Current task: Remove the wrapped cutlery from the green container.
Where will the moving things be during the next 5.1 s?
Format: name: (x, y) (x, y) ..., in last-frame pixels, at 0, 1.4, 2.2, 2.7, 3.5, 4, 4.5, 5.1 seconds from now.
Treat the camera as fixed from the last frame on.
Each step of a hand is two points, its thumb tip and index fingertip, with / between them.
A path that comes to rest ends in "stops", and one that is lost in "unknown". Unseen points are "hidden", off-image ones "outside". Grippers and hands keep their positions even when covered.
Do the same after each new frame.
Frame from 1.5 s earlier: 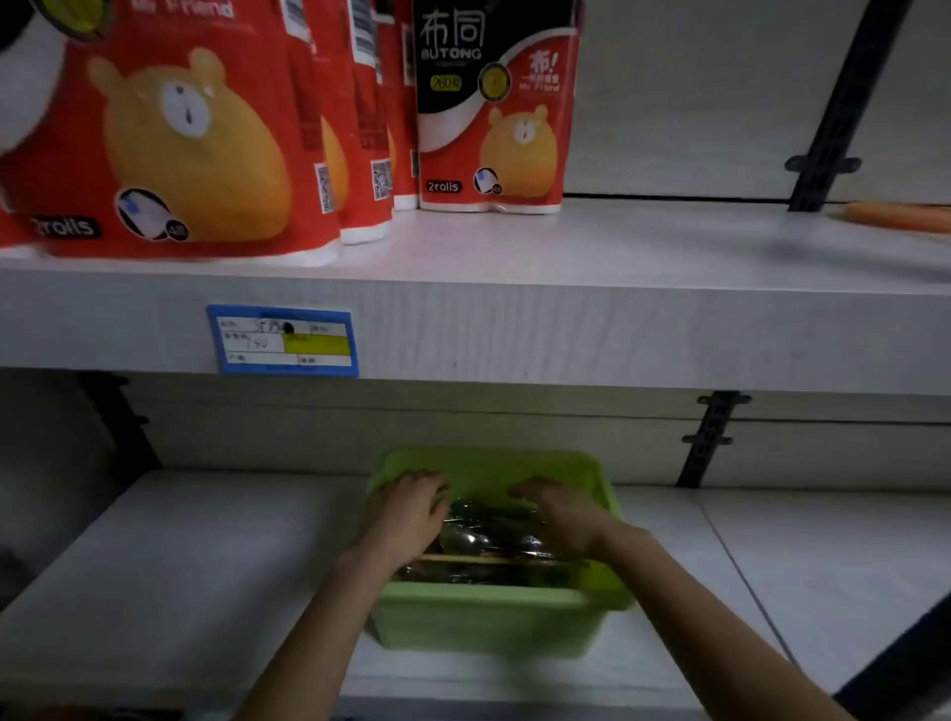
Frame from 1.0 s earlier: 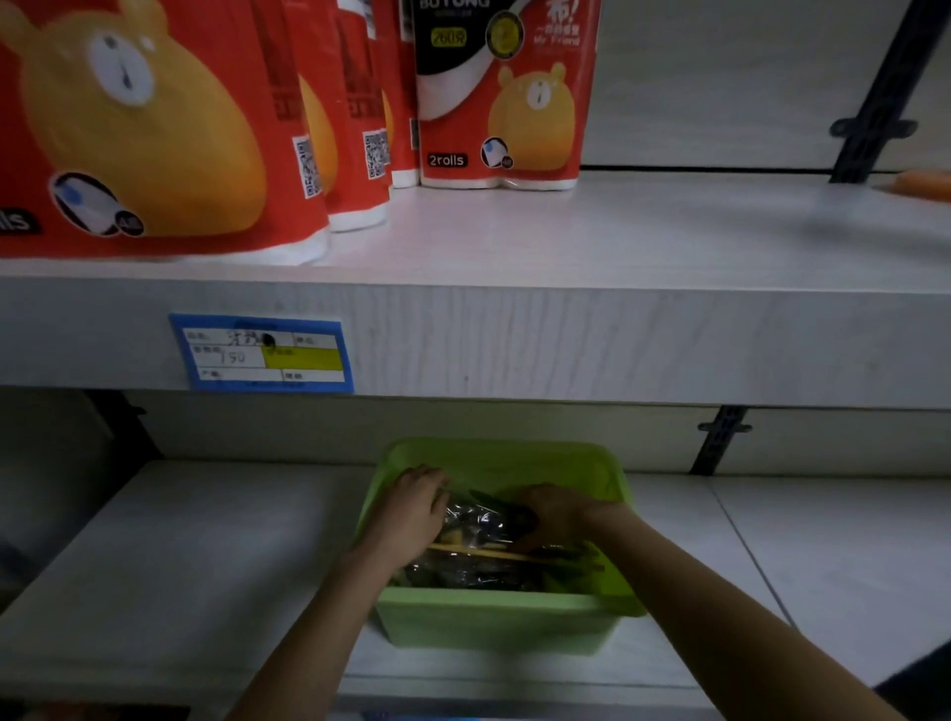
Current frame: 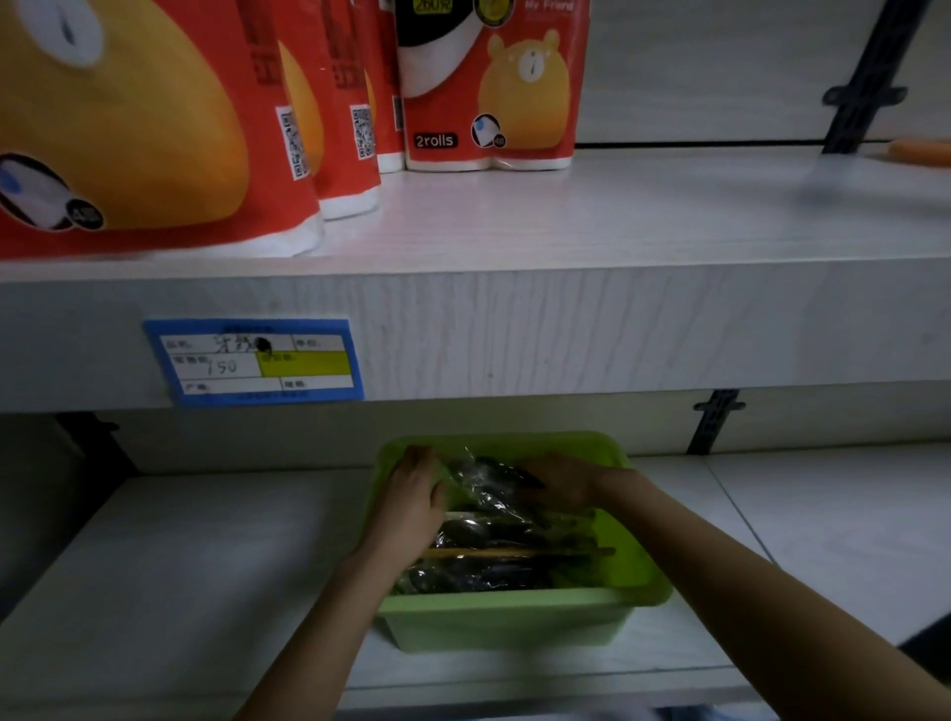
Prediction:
bundle of plastic-wrapped metal cutlery: (505, 482) (572, 444) (595, 456) (594, 463) (604, 471) (630, 488) (666, 486) (871, 594)
bundle of plastic-wrapped metal spoons: (490, 532) (538, 529) (526, 513) (528, 534) (523, 535) (506, 525) (515, 452) (630, 490)
left hand: (438, 475)/(439, 447) (524, 553)/(511, 522) (521, 517)/(509, 523) (528, 569)/(516, 550) (518, 579)/(504, 553) (501, 542)/(495, 535) (520, 461)/(526, 456) (645, 501)/(655, 505)
right hand: (515, 488)/(520, 483) (549, 454)/(558, 466) (568, 467)/(590, 488) (569, 472)/(588, 494) (580, 479)/(588, 493) (605, 493)/(611, 506) (630, 485)/(631, 506) (799, 570)/(788, 593)

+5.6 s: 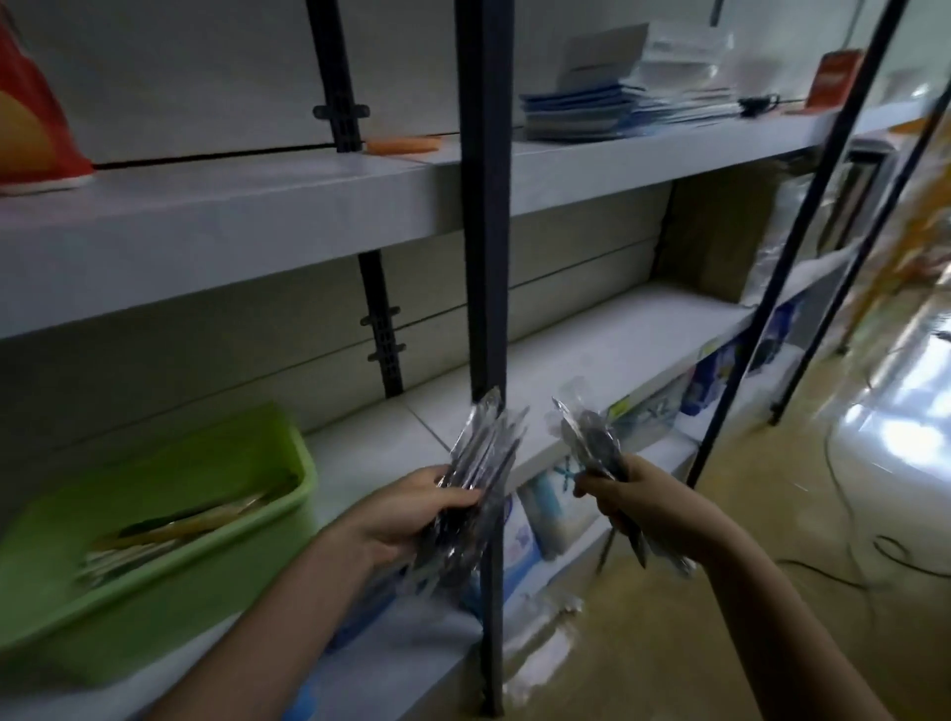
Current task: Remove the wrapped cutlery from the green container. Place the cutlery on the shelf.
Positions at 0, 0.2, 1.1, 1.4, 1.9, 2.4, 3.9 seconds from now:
bundle of plastic-wrapped metal cutlery: (609, 468) (683, 471) (779, 380) (764, 318) (702, 295) (652, 316) hidden
bundle of plastic-wrapped metal spoons: (468, 491) (523, 478) (689, 382) (693, 318) (645, 307) (630, 326) hidden
left hand: (483, 496)/(497, 491) (538, 463)/(544, 458) (697, 375)/(704, 374) (697, 309)/(704, 306) (646, 301)/(649, 300) (632, 322)/(629, 325) (635, 416)/(620, 429)
right hand: (576, 479)/(570, 495) (652, 481)/(649, 496) (751, 382)/(747, 393) (740, 318)/(737, 328) (685, 294)/(686, 299) (642, 316)/(643, 323) (637, 367)/(619, 379)

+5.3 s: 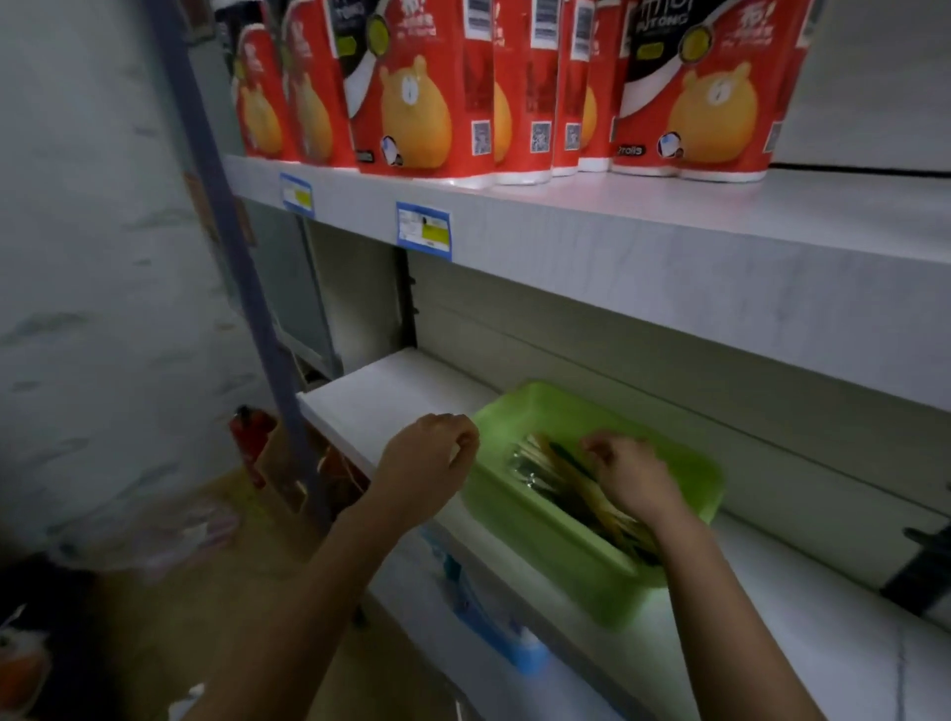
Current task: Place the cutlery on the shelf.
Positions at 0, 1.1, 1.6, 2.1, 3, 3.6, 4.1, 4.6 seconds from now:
bundle of wrapped wooden chopsticks: (580, 488) (574, 476) (606, 500) (600, 493) (609, 481) (607, 463) (614, 400) (582, 384)
bunch of large wrapped metal spoons: hidden (546, 509) (546, 509) (546, 509) (543, 498) (562, 483) (606, 433) (668, 457)
left hand: (472, 431)/(473, 436) (549, 453)/(554, 458) (592, 490)/(603, 472) (566, 490)/(578, 482) (587, 474)/(595, 466) (578, 459)/(589, 462) (587, 404)/(592, 411) (593, 403)/(569, 396)
right hand: (590, 450)/(579, 450) (586, 497)/(610, 496) (629, 482)/(632, 481) (624, 500)/(617, 495) (559, 505)/(563, 500) (560, 492)/(569, 471) (580, 431)/(596, 419) (650, 406)/(644, 412)

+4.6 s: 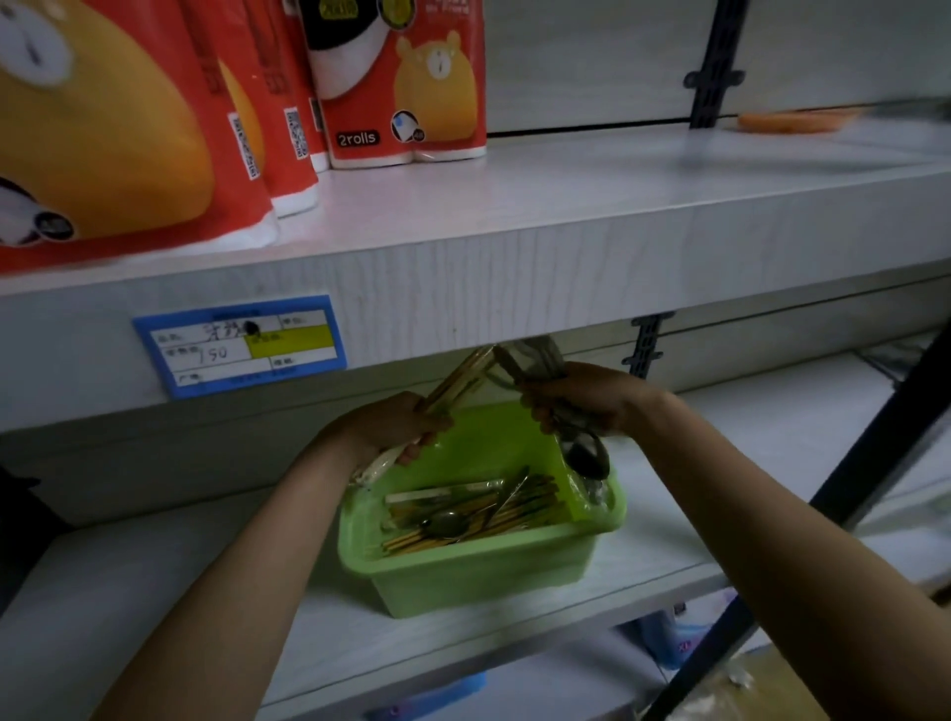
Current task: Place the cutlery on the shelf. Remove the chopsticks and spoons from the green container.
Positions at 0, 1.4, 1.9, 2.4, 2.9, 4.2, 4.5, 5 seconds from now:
bundle of wrapped wooden chopsticks: (431, 409) outside outside outside (864, 409) (839, 403) stops
bunch of large wrapped metal spoons: (565, 416) outside outside outside outside outside outside hidden
left hand: (454, 418)/(434, 429) outside outside outside (895, 410)/(894, 411) (917, 380)/(897, 387) outside outside
right hand: (520, 387)/(528, 394) outside outside outside outside outside/(935, 360) outside outside

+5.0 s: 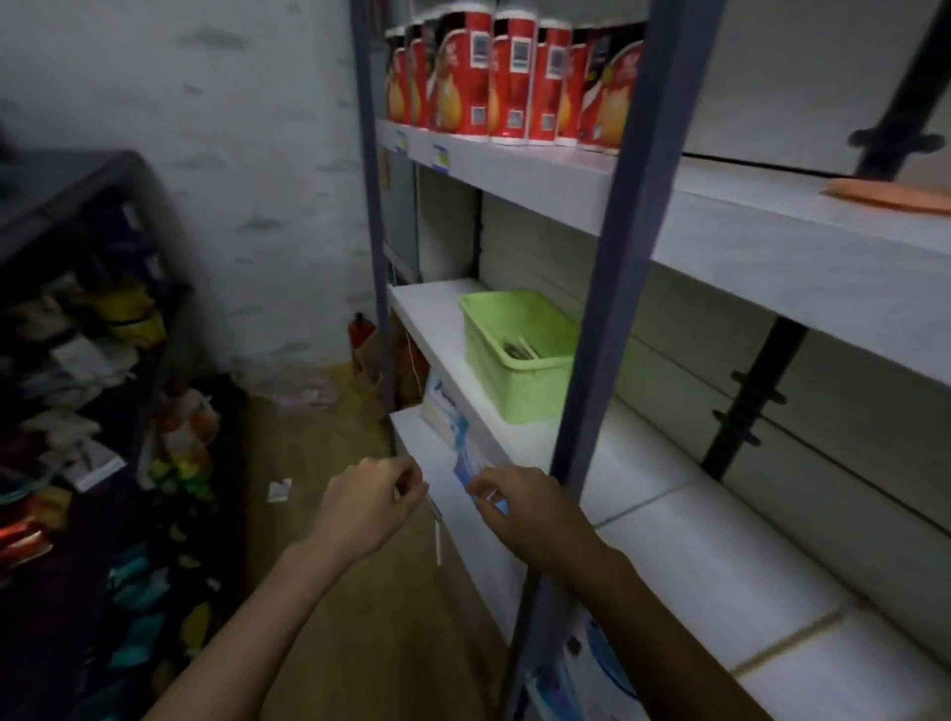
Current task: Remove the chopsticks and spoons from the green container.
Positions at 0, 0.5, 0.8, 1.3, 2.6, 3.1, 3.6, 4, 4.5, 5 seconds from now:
bundle of long wooden chopsticks: hidden hidden hidden (508, 362) (508, 362) (500, 355) (496, 324) (524, 312) (536, 291) (529, 293)
left hand: (432, 472)/(422, 481) (370, 340)/(373, 340) (402, 306)/(403, 309) (472, 285)/(473, 287) (519, 350)/(521, 352) (527, 340)/(526, 343) (531, 329)/(531, 337) (535, 323)/(537, 333) (523, 334)/(531, 337) (510, 359)/(511, 354)
right hand: (474, 489)/(463, 481) (432, 350)/(430, 345) (479, 320)/(478, 318) (539, 323)/(536, 323) (528, 393)/(542, 398) (517, 378)/(536, 376) (507, 352)/(513, 355) (536, 329)/(555, 336) (542, 319)/(545, 323) (531, 322)/(534, 327)

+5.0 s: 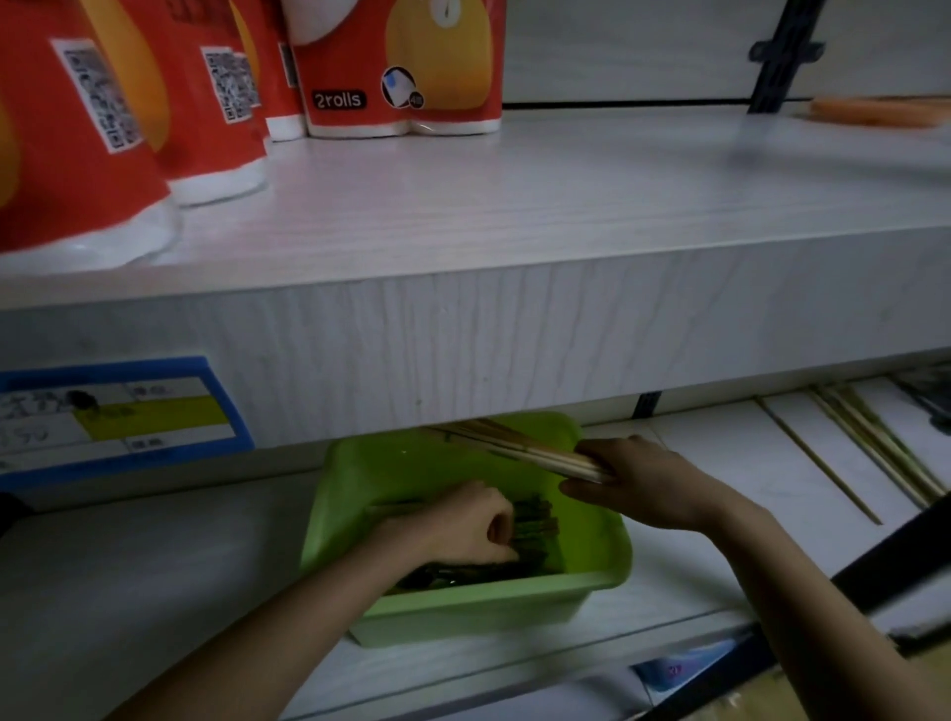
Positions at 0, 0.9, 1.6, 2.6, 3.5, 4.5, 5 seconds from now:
bundle of long wooden chopsticks: (538, 453) (521, 468) (515, 467) (513, 467) (532, 460) (665, 490) hidden
bunch of spoons and chopsticks: (498, 538) (485, 537) (481, 535) (479, 537) (448, 528) (465, 441) (676, 652)
left hand: (514, 551)/(492, 543) (468, 572)/(472, 551) (461, 566)/(460, 556) (456, 567)/(452, 558) (476, 510)/(467, 526) (509, 389)/(506, 416) (730, 600)/(735, 638)
right hand: (556, 482)/(588, 485) (538, 499)/(560, 495) (534, 498)/(564, 501) (537, 498)/(559, 496) (557, 496)/(581, 501) (675, 550)/(671, 547) unknown

